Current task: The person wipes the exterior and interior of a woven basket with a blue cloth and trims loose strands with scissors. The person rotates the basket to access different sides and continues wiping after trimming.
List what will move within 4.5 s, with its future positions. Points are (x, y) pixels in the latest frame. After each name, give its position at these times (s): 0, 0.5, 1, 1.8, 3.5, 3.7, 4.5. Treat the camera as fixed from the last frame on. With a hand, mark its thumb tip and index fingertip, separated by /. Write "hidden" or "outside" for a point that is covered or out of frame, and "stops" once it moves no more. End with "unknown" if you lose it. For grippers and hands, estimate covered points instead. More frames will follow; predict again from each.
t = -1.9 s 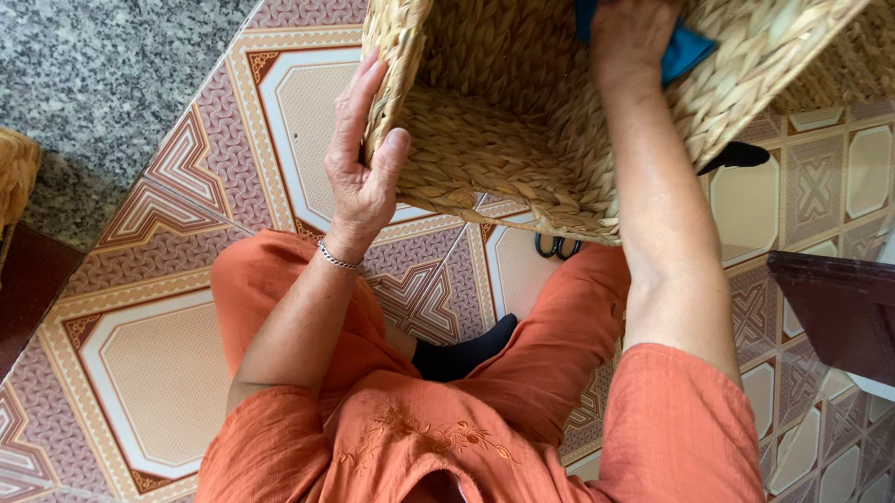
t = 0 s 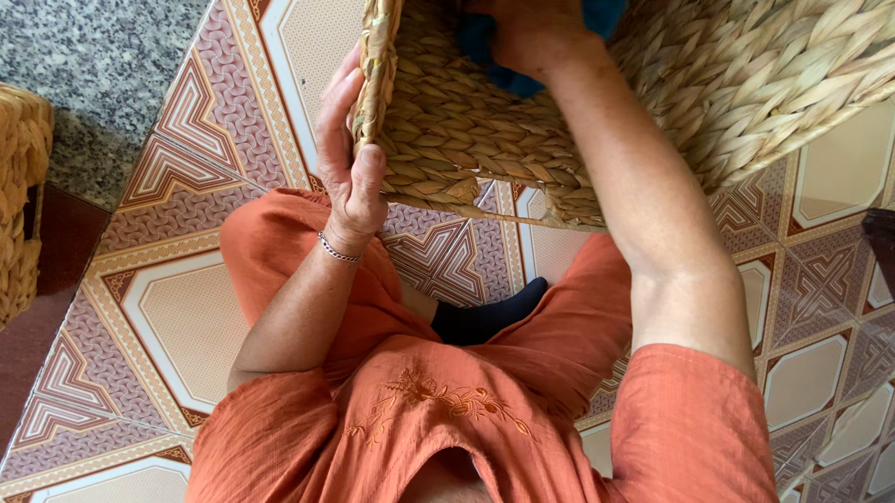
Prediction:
woven basket: (587, 91) (570, 83) (563, 87) (581, 104) (594, 87) (582, 94) (573, 100)
blue cloth: hidden (581, 16) (595, 43) stops
left hand: (372, 149)/(357, 78) (370, 152)/(352, 77) (373, 151)/(354, 80) (360, 132)/(342, 64) (495, 110)/(524, 85) unknown

